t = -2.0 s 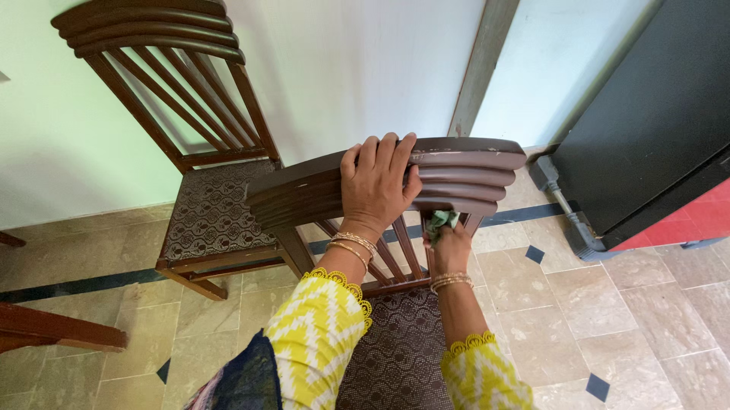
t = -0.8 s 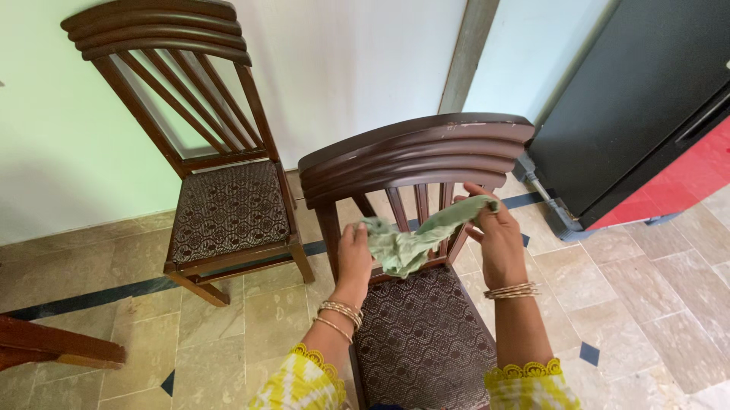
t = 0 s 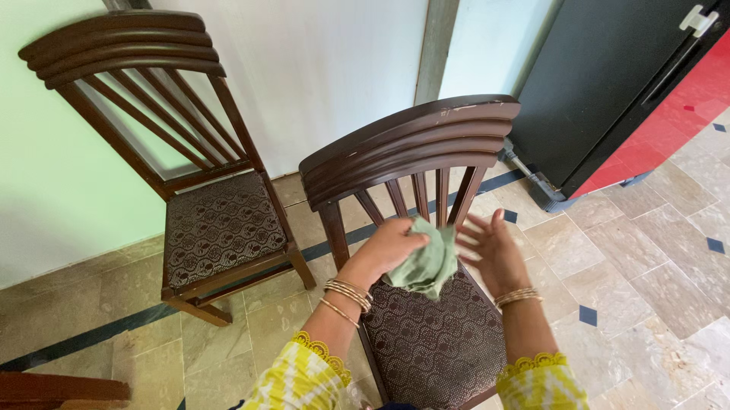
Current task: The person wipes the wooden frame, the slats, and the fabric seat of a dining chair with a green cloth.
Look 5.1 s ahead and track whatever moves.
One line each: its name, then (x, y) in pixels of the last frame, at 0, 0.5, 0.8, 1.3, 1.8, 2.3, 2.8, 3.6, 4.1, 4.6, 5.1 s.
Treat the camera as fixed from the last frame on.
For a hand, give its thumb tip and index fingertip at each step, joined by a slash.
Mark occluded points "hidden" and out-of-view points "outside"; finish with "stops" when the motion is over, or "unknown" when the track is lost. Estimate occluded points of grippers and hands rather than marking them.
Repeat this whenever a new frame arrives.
green cloth: (425, 257) (454, 245) (446, 243) (436, 224) (425, 216) (428, 221) (420, 211) (420, 221) (429, 243) (441, 241) (441, 231)
left hand: (429, 240)/(429, 241) (399, 209)/(399, 200) (408, 136)/(409, 127) (398, 137)/(383, 135) (396, 137)/(382, 134) (397, 135)/(382, 133) (397, 137)/(384, 133) (400, 132)/(387, 125) (401, 132)/(386, 127) (397, 137)/(386, 126) (430, 232)/(428, 224)
right hand: (496, 212)/(463, 217) (482, 223)/(464, 218) (455, 223)/(446, 216) (441, 216)/(425, 214) (418, 218)/(411, 206) (431, 230)/(426, 222) (418, 223)/(414, 215) (416, 231)/(412, 217) (424, 243)/(422, 234) (441, 239)/(433, 237) (441, 247)/(438, 224)

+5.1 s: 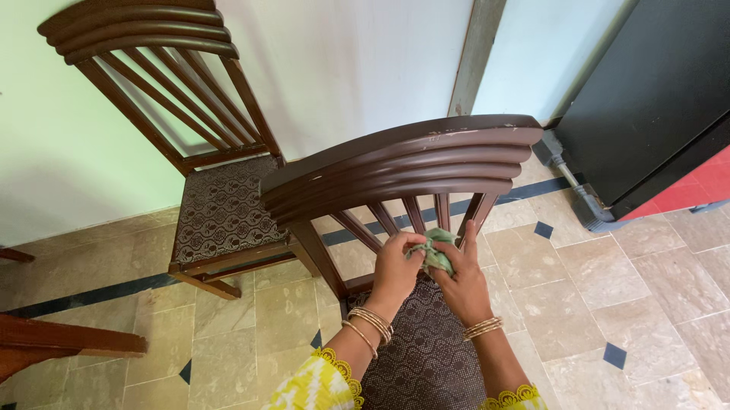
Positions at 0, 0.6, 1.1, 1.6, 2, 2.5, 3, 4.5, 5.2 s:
green cloth: (438, 249) (441, 282) (417, 220) (426, 245) (417, 234) (437, 255) (435, 260) (429, 243) (417, 274)
left hand: (424, 250)/(424, 241) (435, 252)/(439, 232) (395, 142)/(381, 111) (394, 144)/(382, 129) (394, 141)/(383, 130) (408, 155)/(400, 121) (409, 154)/(402, 124) (430, 265)/(411, 222) (419, 290)/(403, 250)
right hand: (436, 268)/(438, 241) (439, 266)/(438, 238) (419, 222)/(431, 202) (428, 253)/(434, 230) (421, 240)/(428, 212) (437, 259)/(440, 238) (438, 272)/(444, 249) (473, 247)/(425, 234) (440, 255)/(430, 251)

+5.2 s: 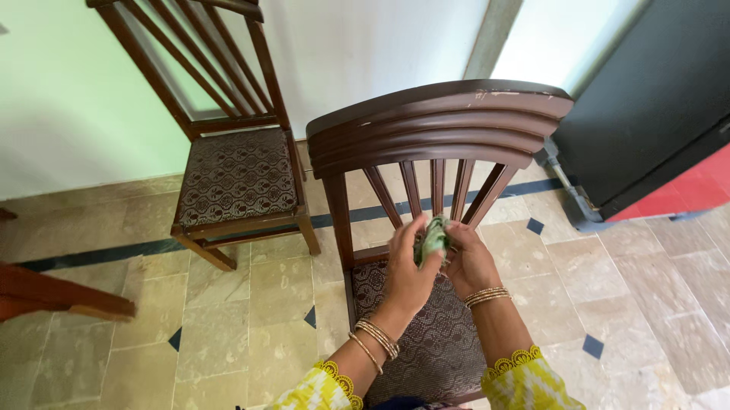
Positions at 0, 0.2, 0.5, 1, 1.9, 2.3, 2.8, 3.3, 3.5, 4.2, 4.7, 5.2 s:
green cloth: (432, 240) (447, 247) (452, 245) (450, 198) (448, 234) (460, 202) (462, 203) (456, 229) (456, 236) (456, 246) (452, 261) (456, 274)
left hand: (436, 251)/(424, 217) (451, 239)/(450, 219) (440, 229)/(441, 215) (451, 200)/(431, 182) (440, 223)/(435, 211) (450, 197)/(439, 181) (452, 195)/(442, 179) (444, 225)/(433, 212) (445, 228)/(436, 215) (448, 242)/(438, 229) (444, 261)/(434, 252) (446, 274)/(440, 261)
right hand: (453, 226)/(442, 224) (452, 227)/(446, 214) (518, 168)/(510, 159) (471, 138)/(498, 94) (463, 144)/(504, 96) (462, 141)/(506, 96) (461, 140)/(504, 96) (465, 139)/(505, 93) (466, 136)/(507, 90) (466, 133)/(511, 87) (462, 130)/(506, 86) (472, 132)/(511, 85)

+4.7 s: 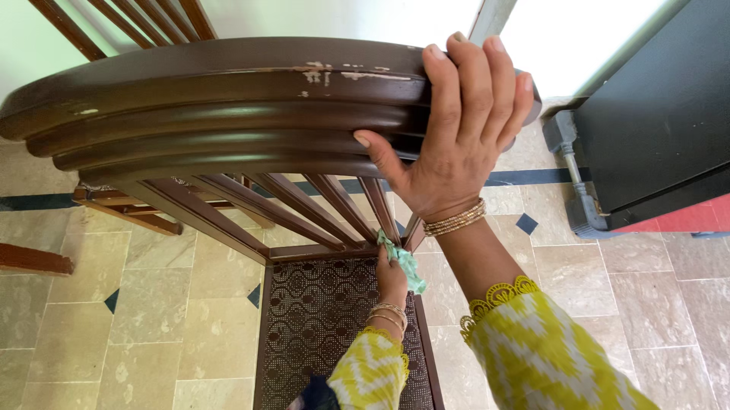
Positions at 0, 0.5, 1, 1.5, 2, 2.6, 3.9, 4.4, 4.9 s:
green cloth: (404, 262) (391, 290) (344, 215) (370, 253) (358, 222) (359, 229) (338, 252) (289, 209) (285, 211)
left hand: (393, 262)/(386, 246) (378, 289)/(378, 269) (328, 218)/(310, 185) (356, 247)/(351, 219) (341, 227)/(330, 201) (338, 226)/(329, 199) (339, 285)/(331, 251) (294, 252)/(306, 205) (300, 245)/(301, 193)
right hand: (357, 130)/(435, 57) (367, 138)/(441, 57) (382, 134)/(450, 59) (386, 150)/(450, 69) (386, 144)/(451, 71) (378, 150)/(446, 73) (375, 146)/(446, 73) (388, 139)/(455, 69) (392, 137)/(459, 71)

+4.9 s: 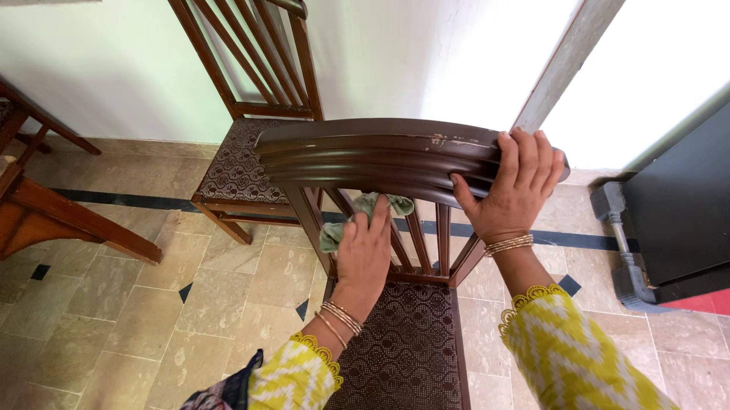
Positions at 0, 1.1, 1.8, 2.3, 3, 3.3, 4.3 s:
green cloth: (367, 215) (410, 275) (402, 300) (359, 326) (434, 248) (413, 191) (382, 158)
left hand: (373, 241)/(381, 205) (414, 296)/(410, 293) (381, 284)/(397, 282) (357, 301)/(379, 294) (325, 179)/(332, 172) (337, 84)/(341, 92) (350, 105)/(353, 130)
right hand: (454, 171)/(502, 136) (449, 167)/(514, 131) (458, 176)/(499, 133) (362, 331)/(360, 292) (444, 245)/(458, 232) (411, 189)/(435, 183) (348, 158)/(397, 147)

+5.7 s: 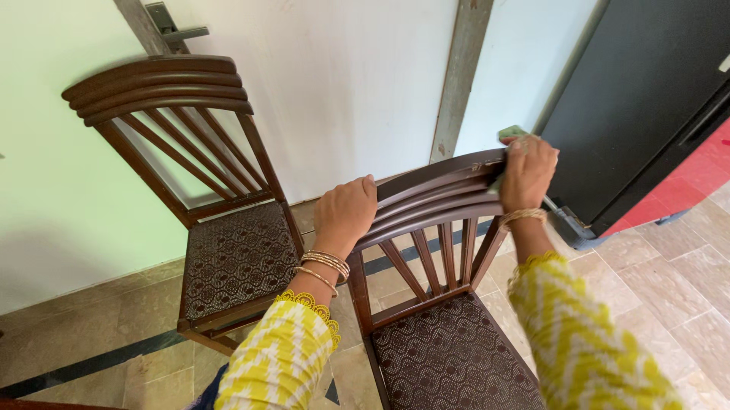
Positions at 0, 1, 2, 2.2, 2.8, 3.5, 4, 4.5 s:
green cloth: (510, 145) (383, 228) (389, 251) (384, 255) (382, 250) (384, 250) (395, 263) (388, 257)
left hand: (369, 176)/(366, 200) (340, 142)/(362, 150) (386, 173)/(377, 193) (386, 173)/(376, 193) (386, 173)/(374, 192) (395, 183)/(373, 196) (406, 192)/(374, 195) (404, 194)/(373, 195)
right hand: (518, 141)/(503, 142) (342, 259)/(372, 225) (380, 261)/(398, 239) (388, 262)/(402, 236) (377, 255)/(391, 236) (380, 251)/(392, 233) (393, 262)/(405, 245) (385, 263)/(400, 239)

